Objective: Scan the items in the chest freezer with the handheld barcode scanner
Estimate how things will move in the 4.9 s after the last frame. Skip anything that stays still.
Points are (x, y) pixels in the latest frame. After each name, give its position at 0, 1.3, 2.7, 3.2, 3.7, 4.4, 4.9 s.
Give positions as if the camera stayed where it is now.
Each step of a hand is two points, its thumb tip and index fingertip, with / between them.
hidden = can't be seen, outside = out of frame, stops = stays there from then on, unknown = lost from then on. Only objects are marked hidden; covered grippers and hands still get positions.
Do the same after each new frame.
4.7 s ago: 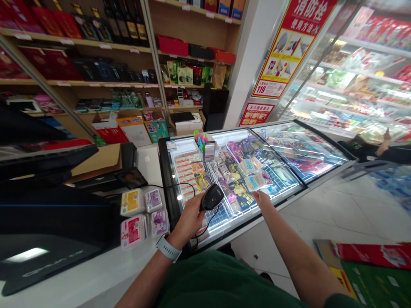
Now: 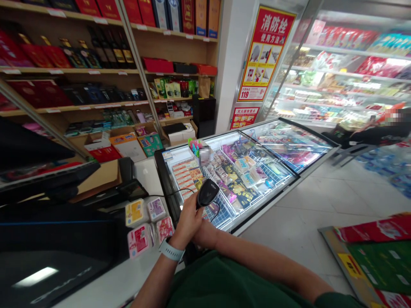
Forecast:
clear plastic box with purple label: hidden (226, 214) (239, 202) (239, 184) (236, 171) (230, 168) (229, 168)
left hand: (201, 207)/(203, 191) (205, 207)/(207, 193) (207, 208)/(209, 194) (208, 208)/(210, 193) (208, 204)/(211, 188) stops

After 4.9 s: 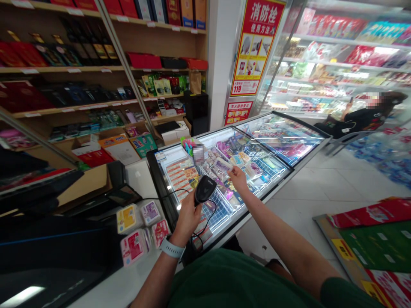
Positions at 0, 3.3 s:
clear plastic box with purple label: (223, 167) (253, 167)
right hand: (228, 171)/(228, 169) (248, 182)/(248, 182)

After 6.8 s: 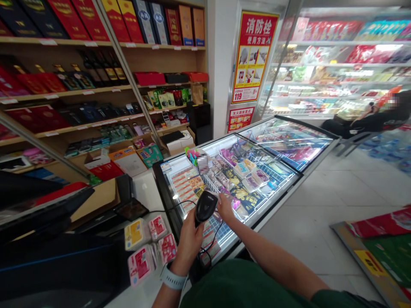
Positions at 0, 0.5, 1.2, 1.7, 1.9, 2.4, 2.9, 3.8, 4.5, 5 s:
black handheld barcode scanner: (205, 206) (213, 205) (217, 206) (219, 202) stops
clear plastic box with purple label: hidden (233, 198) (236, 201) (243, 197) (243, 194) (241, 189) (240, 187) (239, 188) (256, 188) (253, 180)
left hand: (203, 220)/(201, 205) (209, 218)/(207, 203) (214, 219)/(213, 204) (215, 215)/(215, 201) stops

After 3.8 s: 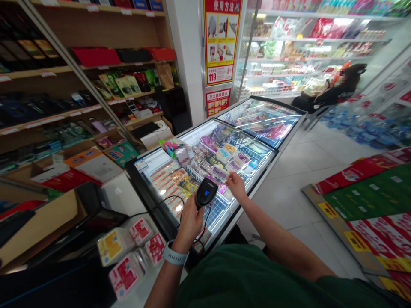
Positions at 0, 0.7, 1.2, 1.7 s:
clear plastic box with purple label: (221, 175) (238, 171) (235, 164) (234, 164)
right hand: (227, 177)/(227, 175) (238, 171)/(238, 168) (241, 170)/(238, 167) (241, 174)/(237, 170)

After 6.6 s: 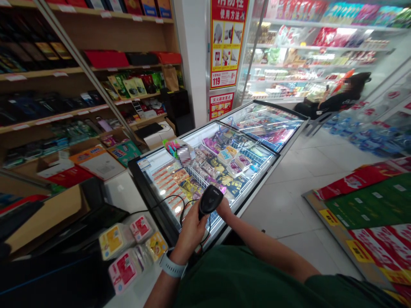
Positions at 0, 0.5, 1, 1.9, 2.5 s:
clear plastic box with red label: hidden (218, 200) (221, 201) (227, 183) (223, 174)
right hand: (214, 198)/(210, 193) (222, 201)/(221, 196) (228, 200)/(226, 197) (232, 186)/(233, 184) (232, 177)/(232, 172)

